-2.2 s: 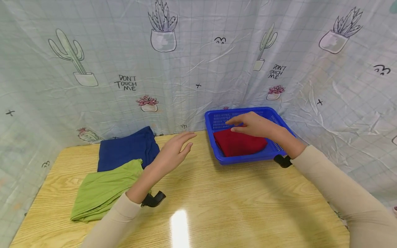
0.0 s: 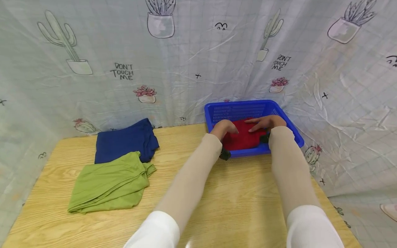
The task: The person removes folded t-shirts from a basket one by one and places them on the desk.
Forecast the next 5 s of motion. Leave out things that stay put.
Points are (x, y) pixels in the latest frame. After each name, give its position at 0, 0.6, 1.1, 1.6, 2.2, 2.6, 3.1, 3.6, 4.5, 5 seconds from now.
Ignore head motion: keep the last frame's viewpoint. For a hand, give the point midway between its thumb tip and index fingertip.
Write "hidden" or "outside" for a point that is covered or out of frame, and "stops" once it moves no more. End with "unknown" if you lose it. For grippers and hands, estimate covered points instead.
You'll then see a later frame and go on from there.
folded red t-shirt: (243, 136) (244, 137) (248, 133) (246, 121) (242, 115) (229, 122) (213, 129) (199, 134) (183, 142) (175, 152)
left hand: (233, 129) (234, 129) (237, 128) (237, 119) (229, 116) (215, 122) (198, 128) (186, 133) (171, 143) (162, 152)
right hand: (247, 127) (246, 133) (250, 130) (253, 117) (252, 112) (241, 119) (225, 123) (211, 129) (196, 137) (186, 149)

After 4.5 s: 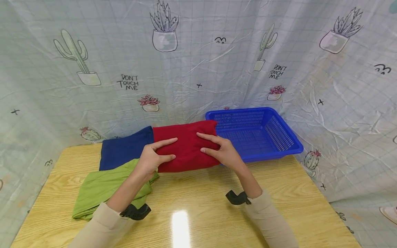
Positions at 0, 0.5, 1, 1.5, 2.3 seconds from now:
folded red t-shirt: (185, 147) (178, 157) (174, 163) (179, 168) hidden
left hand: (174, 148) (165, 158) (162, 164) (166, 166) unknown
right hand: (198, 142) (189, 154) (185, 160) (191, 164) unknown

